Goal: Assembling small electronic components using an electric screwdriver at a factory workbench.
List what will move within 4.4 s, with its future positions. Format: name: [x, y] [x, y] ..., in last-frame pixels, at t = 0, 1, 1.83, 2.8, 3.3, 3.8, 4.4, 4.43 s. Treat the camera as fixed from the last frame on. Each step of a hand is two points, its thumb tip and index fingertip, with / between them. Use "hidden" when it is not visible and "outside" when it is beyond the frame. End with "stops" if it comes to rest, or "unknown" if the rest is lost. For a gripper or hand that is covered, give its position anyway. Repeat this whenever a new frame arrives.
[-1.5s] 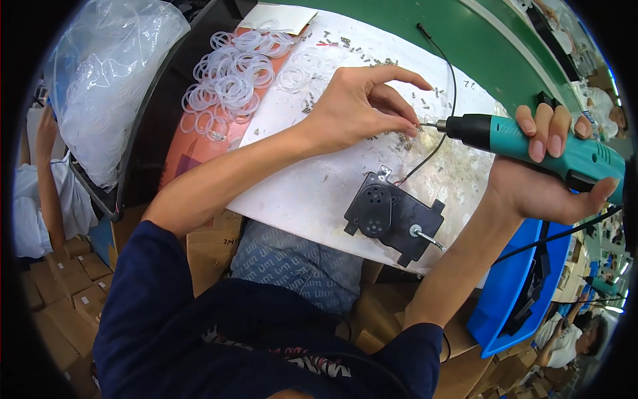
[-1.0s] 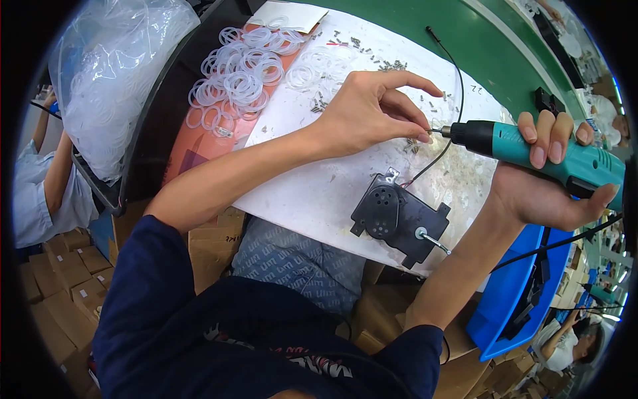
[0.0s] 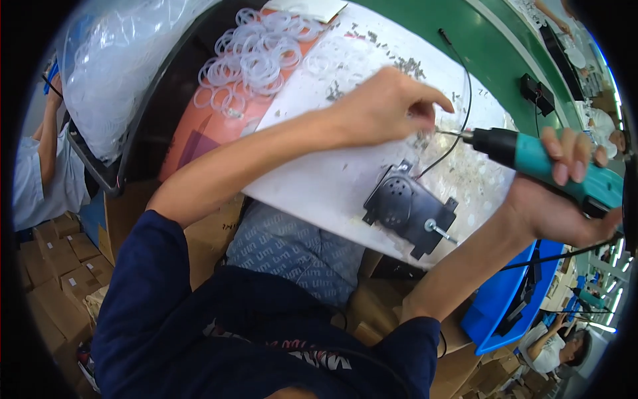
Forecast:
teal electric screwdriver: [546, 165] [557, 203] [558, 170] [540, 274] [547, 296] [438, 250] [406, 224] [397, 220]
left hand: [436, 125]/[453, 104] [370, 222]/[373, 221] [375, 225]/[384, 214] [382, 213]/[381, 185] [382, 229]/[404, 147] [380, 216]/[406, 183] stops
right hand: [621, 227]/[601, 161] [621, 243]/[564, 139] [494, 168]/[498, 121] [581, 359]/[584, 258] unknown

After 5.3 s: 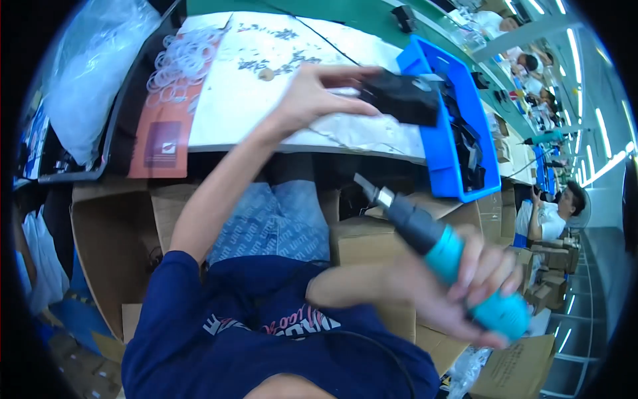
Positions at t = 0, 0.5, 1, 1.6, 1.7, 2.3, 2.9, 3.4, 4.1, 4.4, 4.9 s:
teal electric screwdriver: [447, 254] [410, 258] [397, 149] [403, 188] [405, 186] [387, 164] [405, 188] [399, 196] [444, 129] [453, 42] [387, 11]
black motor unit with crank and cable: hidden outside outside [264, 110] [257, 106] stops
black perforated plastic cover: hidden hidden hidden hidden hidden hidden [277, 57] [275, 97] stops
small metal screw: hidden hidden hidden hidden hidden hidden hidden hidden hidden [308, 65] [308, 46]
left hand: [369, 122]/[376, 82] [450, 188]/[456, 185] outside [265, 134]/[244, 90] [250, 132]/[231, 85] [167, 13]/[153, 12] [285, 44]/[282, 37] [277, 85]/[263, 77] [296, 42]/[293, 28] [305, 68]/[302, 59] [306, 47]/[304, 43]
right hand: [511, 337]/[505, 284] [488, 313]/[481, 302] [477, 187]/[460, 152] [485, 231]/[454, 181] [484, 236]/[459, 183] [458, 186]/[444, 165] [469, 225]/[443, 184] [473, 234]/[443, 184] [516, 164]/[480, 118] [525, 50]/[481, 19] outside

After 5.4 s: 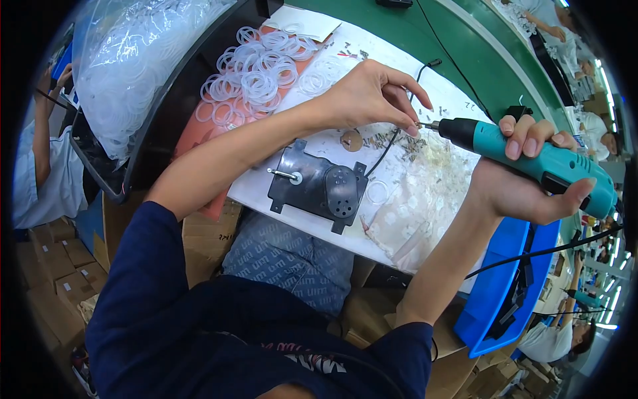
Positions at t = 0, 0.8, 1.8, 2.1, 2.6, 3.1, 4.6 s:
teal electric screwdriver: [523, 158] [523, 155] [511, 189] [511, 178] [504, 170] [481, 143] [491, 130]
small metal screw: [419, 125] [420, 128] [375, 216] [385, 205] hidden hidden hidden
left hand: [412, 129]/[427, 109] [414, 131]/[435, 106] [317, 215]/[314, 217] [322, 212]/[324, 213] [322, 209]/[325, 211] [317, 204]/[323, 210] [316, 200]/[325, 210]
right hand: [588, 205]/[560, 140] [588, 187]/[553, 136] [585, 218]/[515, 133] [582, 200]/[511, 121] [562, 139]/[485, 96] [468, 105]/[435, 67] [481, 107]/[427, 117]

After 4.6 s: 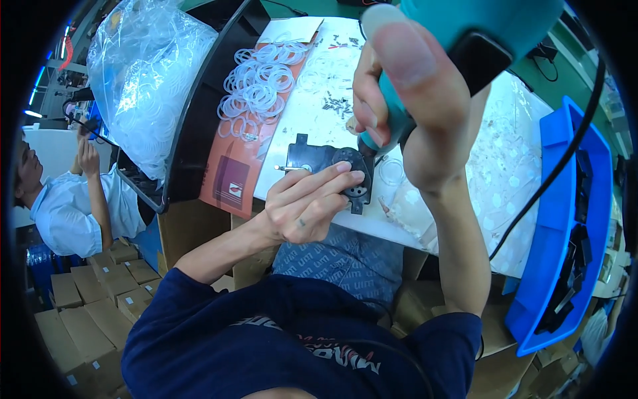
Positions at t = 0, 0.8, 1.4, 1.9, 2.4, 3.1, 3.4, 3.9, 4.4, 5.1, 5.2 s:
teal electric screwdriver: [439, 60] [516, 232] [502, 253] [484, 250] [430, 220] [399, 194] [402, 197] [401, 186] [372, 174] [345, 141] [378, 121]
small metal screw: hidden [356, 199] [340, 225] [331, 221] hidden hidden hidden hidden hidden hidden hidden
left hand: [329, 189]/[336, 196] [341, 206]/[330, 186] [330, 225]/[311, 193] [327, 218]/[315, 197] [338, 202]/[350, 165] [339, 194]/[354, 160] [340, 192]/[354, 160] [341, 194]/[354, 159] [340, 195]/[353, 162] [337, 194]/[347, 161] [338, 191]/[345, 153]

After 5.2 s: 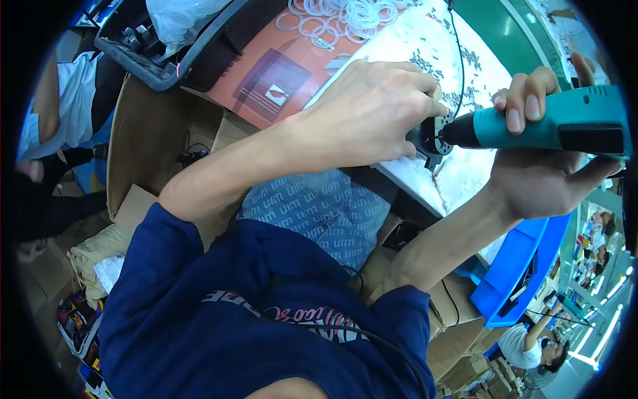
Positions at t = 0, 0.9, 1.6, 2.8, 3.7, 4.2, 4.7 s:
teal electric screwdriver: [538, 123] [540, 118] [543, 125] [555, 192] [530, 282] [564, 164] [559, 154]
left hand: [407, 141]/[441, 112] [409, 139]/[439, 108] [409, 140]/[440, 112] [409, 144]/[440, 119] [488, 142]/[483, 123] [402, 143]/[441, 132] [389, 140]/[433, 136]
right hand: [617, 192]/[566, 52] [594, 162]/[582, 100] [598, 165]/[586, 96] [613, 257]/[615, 175] [549, 337]/[574, 287] [602, 201]/[590, 133] [606, 171]/[572, 107]

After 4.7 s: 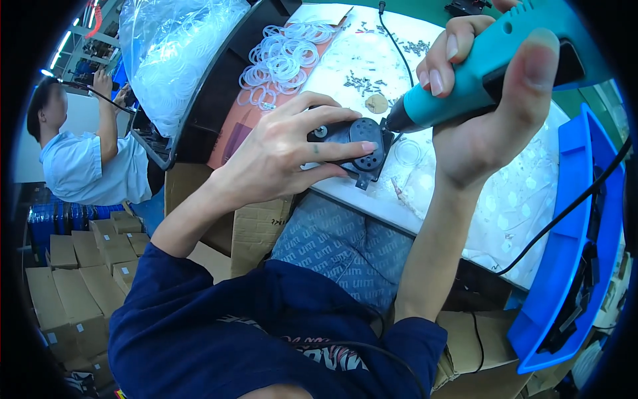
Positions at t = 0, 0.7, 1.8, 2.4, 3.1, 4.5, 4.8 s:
teal electric screwdriver: [488, 75] [492, 48] [579, 149] [586, 272] [612, 272] hidden [603, 261]
black perforated plastic cover: [366, 145] [366, 145] [278, 130] [332, 223] hidden hidden hidden
black motor unit with cable: hidden hidden outside outside outside [539, 175] [536, 160]
left hand: [335, 170]/[370, 151] [345, 172]/[373, 150] [269, 144]/[290, 88] [326, 208]/[352, 226] [299, 161]/[312, 170] [506, 135]/[518, 89] [411, 105]/[419, 96]
right hand: outside/[486, 1] [481, 13]/outside unknown

